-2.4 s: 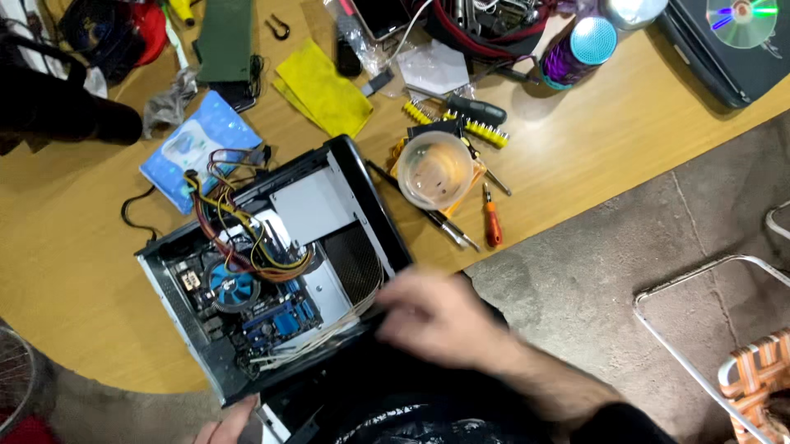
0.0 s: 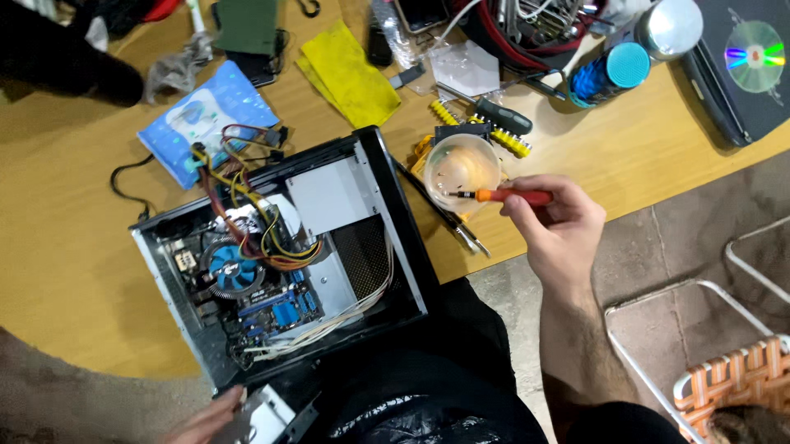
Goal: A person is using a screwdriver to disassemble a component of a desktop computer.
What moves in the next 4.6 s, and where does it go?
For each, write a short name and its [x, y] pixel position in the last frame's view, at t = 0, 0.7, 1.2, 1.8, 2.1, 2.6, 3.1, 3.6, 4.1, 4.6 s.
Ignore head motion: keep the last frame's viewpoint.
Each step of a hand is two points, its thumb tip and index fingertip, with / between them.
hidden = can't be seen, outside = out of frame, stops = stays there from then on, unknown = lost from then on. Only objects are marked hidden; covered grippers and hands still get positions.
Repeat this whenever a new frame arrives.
orange and red screwdriver: [504, 196] [300, 398] [299, 401] [292, 424] [288, 435] [296, 437] outside outside outside outside
metal drive bracket with optical drive: [267, 419] outside outside outside outside outside outside outside outside outside
left hand: outside/[239, 411] outside/[227, 425] outside outside outside outside outside outside outside/[250, 441] outside
right hand: [508, 195]/[515, 186] [296, 412]/[302, 393] [296, 415]/[304, 393] outside outside outside outside outside outside outside

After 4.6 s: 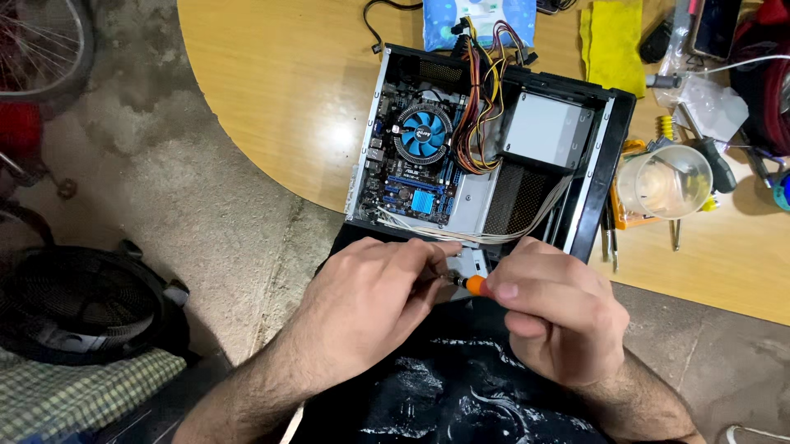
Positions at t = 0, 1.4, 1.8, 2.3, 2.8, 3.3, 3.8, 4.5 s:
orange and red screwdriver: [479, 286] [450, 277] [482, 279] [479, 279] [416, 281] [400, 289] [398, 292] [387, 290]
metal drive bracket with optical drive: [464, 266] [451, 288] [442, 276] [410, 278] [379, 291] [371, 296] [371, 296] [379, 293]
left hand: [438, 288]/[438, 264] [435, 286]/[432, 263] [436, 312]/[435, 256] [413, 315]/[395, 266] [407, 308]/[380, 273] [407, 309]/[380, 274] [408, 307]/[382, 273] [407, 302]/[383, 281]
right hand: [520, 322]/[511, 293] [457, 299]/[460, 260] [485, 289]/[487, 247] [484, 290]/[516, 237] [425, 300]/[434, 248] [411, 308]/[411, 273] [400, 313]/[405, 276] [403, 316]/[431, 279]

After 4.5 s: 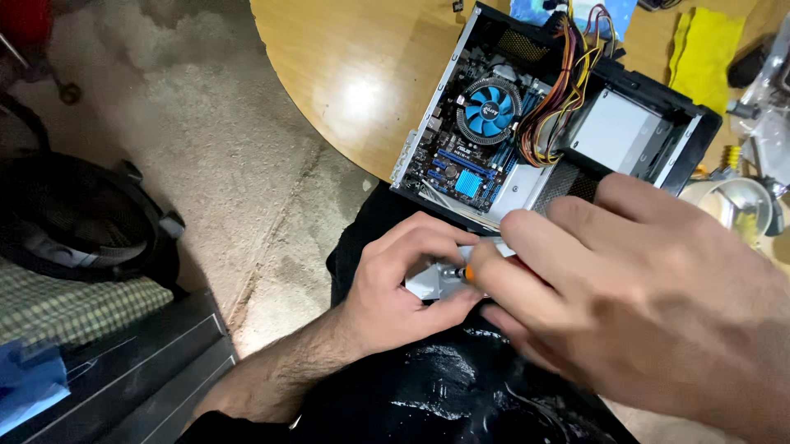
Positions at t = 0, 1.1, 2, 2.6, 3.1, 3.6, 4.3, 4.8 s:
orange and red screwdriver: [469, 273] [474, 279] [492, 281] [492, 285] [481, 266] [483, 274] [477, 274] [511, 283]
metal drive bracket with optical drive: [454, 274] [477, 262] [469, 267] [470, 257] [456, 256] [462, 257] [466, 256] [471, 260]
left hand: [481, 288]/[464, 262] [472, 287]/[462, 239] [481, 287]/[471, 250] [467, 280]/[455, 236] [467, 279]/[450, 236] [473, 276]/[458, 237] [471, 270]/[459, 231] [483, 276]/[468, 240]
right hand: [481, 303]/[524, 271] [505, 310]/[517, 292] [516, 313]/[534, 285] [554, 353]/[493, 296] [533, 275]/[519, 248] [525, 301]/[520, 269] [538, 330]/[482, 287] [554, 318]/[545, 290]

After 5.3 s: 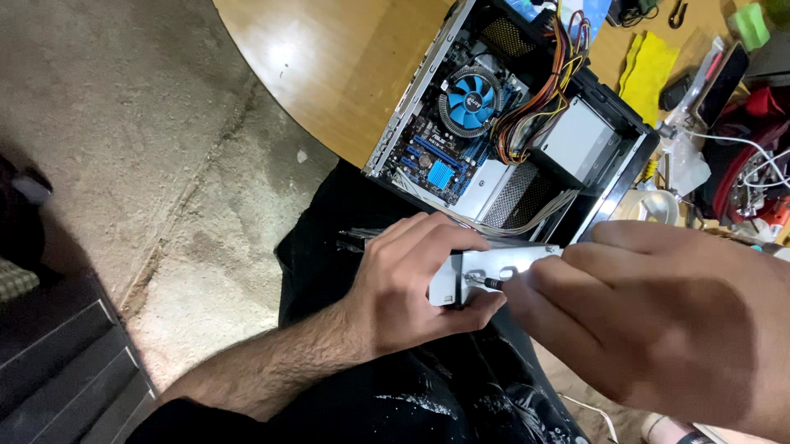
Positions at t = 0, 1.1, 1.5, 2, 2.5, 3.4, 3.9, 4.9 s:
orange and red screwdriver: [497, 285] [501, 291] [503, 289] [639, 228] [574, 197] [685, 241] outside [673, 361]
metal drive bracket with optical drive: [491, 271] [497, 272] [503, 272] [504, 235] [477, 203] [538, 203] [543, 350] [490, 218]
left hand: [505, 292]/[487, 248] [515, 289]/[490, 251] [516, 290]/[497, 249] [485, 286]/[467, 193] [424, 216]/[433, 169] [402, 203]/[404, 139] [385, 247]/[483, 260] [418, 191]/[405, 169]
right hand: [569, 314]/[513, 283] [551, 362]/[517, 293] [542, 371]/[515, 283] [624, 266]/[573, 193] [535, 210]/[541, 208] [652, 240]/[631, 233] outside/[758, 385] [587, 348]/[630, 354]

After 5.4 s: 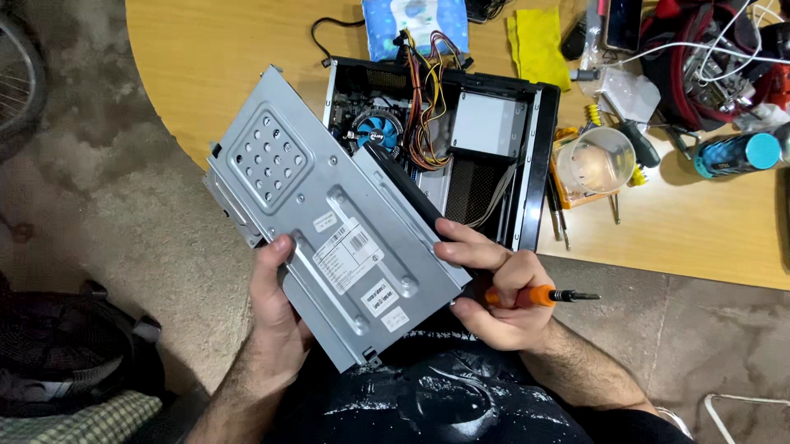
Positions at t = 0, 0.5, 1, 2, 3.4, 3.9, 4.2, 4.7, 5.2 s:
orange and red screwdriver: [538, 296] [537, 284] [497, 282] [441, 352] [439, 305] [460, 301] [467, 302] [463, 294] [459, 291]
metal drive bracket with optical drive: [333, 220] [333, 218] [319, 215] [259, 261] [300, 203] [319, 224] [321, 225] [327, 229] [329, 231]
left hand: [287, 245]/[301, 227] [283, 240]/[308, 218] [268, 232]/[296, 220] [181, 250]/[234, 214] [260, 229]/[282, 196] [292, 251]/[315, 238] [302, 260]/[306, 230] [302, 258]/[298, 228] [300, 268]/[303, 240]
right hand: [449, 304]/[497, 301] [452, 297]/[500, 294] [495, 290]/[479, 301] [438, 356]/[440, 361] [443, 314]/[428, 322] [466, 297]/[444, 327] [464, 306]/[468, 321] [473, 294]/[458, 292] [462, 290]/[449, 289]

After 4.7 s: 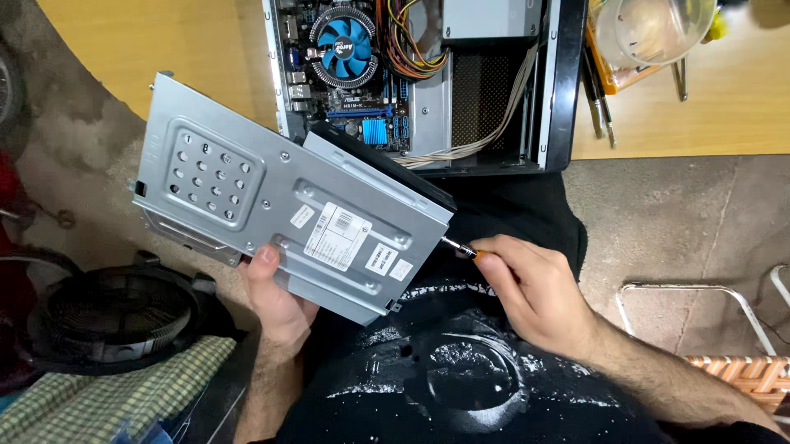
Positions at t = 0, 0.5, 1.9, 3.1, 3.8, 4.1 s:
orange and red screwdriver: [474, 254] [468, 254] [490, 244] [494, 252] [489, 256] [484, 269]
metal drive bracket with optical drive: [293, 201] [302, 198] [295, 193] [291, 197] [302, 205] [311, 212]
left hand: [267, 247]/[259, 206] [275, 253]/[276, 213] [285, 239]/[279, 199] [280, 256]/[283, 219] [289, 251]/[278, 221] [295, 258]/[275, 223]
right hand: [487, 253]/[469, 250] [471, 253]/[456, 250] [459, 243]/[450, 257] [464, 234]/[455, 242] [460, 239]/[457, 255] [449, 259]/[455, 263]

